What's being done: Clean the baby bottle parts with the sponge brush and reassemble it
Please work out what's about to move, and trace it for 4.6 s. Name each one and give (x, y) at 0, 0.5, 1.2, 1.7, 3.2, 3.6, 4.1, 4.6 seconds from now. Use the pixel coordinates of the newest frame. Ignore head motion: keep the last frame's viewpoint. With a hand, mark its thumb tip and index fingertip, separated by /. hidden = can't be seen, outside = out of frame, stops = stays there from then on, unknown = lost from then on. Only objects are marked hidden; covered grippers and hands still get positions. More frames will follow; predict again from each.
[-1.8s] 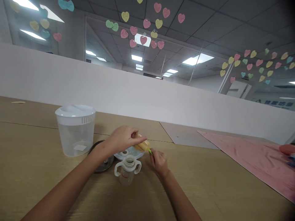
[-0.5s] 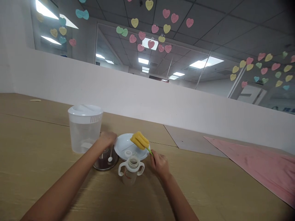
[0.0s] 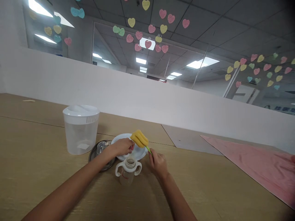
clear silicone nipple with weighted straw: hidden (136, 130) (135, 127) (102, 151) hidden hidden (102, 157) (102, 157)
white screw collar ring: (126, 153) (126, 153) (126, 153) (126, 153) hidden hidden (129, 136) (136, 128)
left hand: (130, 152)/(132, 152) (135, 128)/(134, 129) (133, 124)/(133, 125) (102, 148)/(104, 149) (127, 155)/(130, 150) (126, 154)/(127, 151) (132, 138)/(131, 136) (135, 132)/(135, 130)

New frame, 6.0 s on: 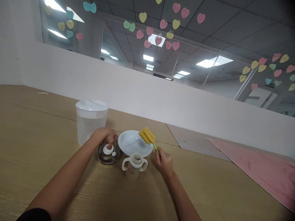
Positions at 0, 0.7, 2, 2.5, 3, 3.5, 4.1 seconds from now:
yellow sponge brush with green handle: (151, 141) (152, 140) (145, 139) (147, 145) (155, 134) (154, 142) (156, 147)
clear baby bottle with white handles: (134, 167) (135, 171) (128, 130) (134, 141) (124, 120) (148, 164) (141, 167)
right hand: (157, 152)/(155, 149) (157, 152)/(155, 149) (153, 152)/(150, 146) (151, 152)/(148, 145) (161, 149)/(159, 143) (158, 155)/(158, 154) (157, 156)/(157, 155)

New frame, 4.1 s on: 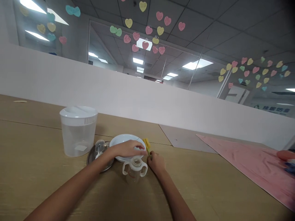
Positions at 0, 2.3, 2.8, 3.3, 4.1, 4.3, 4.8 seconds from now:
yellow sponge brush with green handle: (148, 148) (142, 153) stops
clear silicone nipple with weighted straw: hidden hidden (109, 138) (128, 131) (132, 137) (134, 138) (139, 141)
thin wire straw brush: hidden (148, 147) (148, 145) (144, 146) (136, 149) (137, 149) (146, 149)
right hand: (150, 157)/(150, 156) (159, 142)/(155, 143) (163, 142)/(159, 145) (152, 165)/(145, 160) (143, 169)/(137, 167) (144, 167)/(138, 165) (159, 153)/(151, 152)

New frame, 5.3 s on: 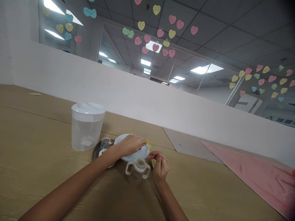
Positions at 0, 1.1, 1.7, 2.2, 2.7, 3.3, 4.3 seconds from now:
clear silicone nipple with weighted straw: (147, 146) (146, 145) (151, 150) (148, 144) (143, 142) (132, 148) (147, 137)
thin wire straw brush: (152, 153) (151, 151) (153, 150) (154, 148) (156, 146) (151, 149) hidden
left hand: (140, 145)/(141, 149) (138, 144)/(139, 147) (144, 148)/(143, 151) (144, 146)/(143, 147) (141, 143)/(139, 144) (129, 145)/(129, 148) (147, 141)/(147, 146)
right hand: (160, 155)/(152, 155) (159, 154)/(153, 149) (156, 152)/(152, 148) (162, 150)/(157, 154) (172, 147)/(166, 151) (169, 150)/(165, 152) (155, 152)/(152, 154)

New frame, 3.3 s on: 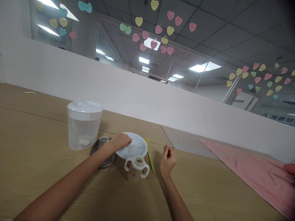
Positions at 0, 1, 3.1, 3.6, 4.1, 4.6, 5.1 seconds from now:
clear silicone nipple with weighted straw: (130, 146) (145, 135) hidden (147, 153) (153, 149) (150, 153) (141, 155)
white screw collar ring: (101, 153) (101, 153) (151, 154) (149, 156) (156, 153) (151, 158) (141, 159)
left hand: (127, 143)/(127, 147) (145, 140)/(146, 144) (146, 152)/(147, 153) (149, 145)/(147, 150) (154, 147)/(154, 149) (136, 173)/(151, 146) (135, 170)/(146, 161)
right hand: (168, 147)/(164, 150) (153, 150)/(151, 152) (148, 156)/(152, 144) (146, 161)/(151, 149) (148, 153)/(156, 146) (148, 160)/(153, 152) (142, 161)/(144, 157)

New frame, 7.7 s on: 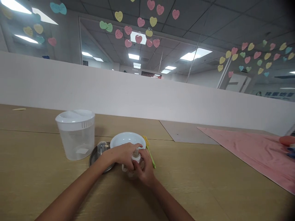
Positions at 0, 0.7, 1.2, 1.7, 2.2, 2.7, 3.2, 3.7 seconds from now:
clear baby bottle with white handles: (131, 167) (128, 169) (129, 169) (128, 169) (129, 171) (126, 171) (126, 171) (125, 169)
clear dome bottle cap: (102, 148) hidden hidden (132, 156) (132, 156) (130, 157) stops
clear silicone nipple with weighted straw: (136, 153) (133, 154) (133, 153) (132, 155) (133, 155) (132, 156) stops
white screw collar ring: (136, 157) (132, 158) (132, 158) (132, 159) (132, 160) (131, 161) stops
left hand: (131, 168)/(144, 148) (108, 148)/(111, 144) unknown
right hand: (135, 161)/(135, 153) (128, 161)/(133, 153) (128, 163)/(133, 153) (129, 163)/(133, 150) (131, 163)/(134, 156) (130, 162)/(133, 159) (128, 161)/(132, 159) (127, 163)/(131, 152)

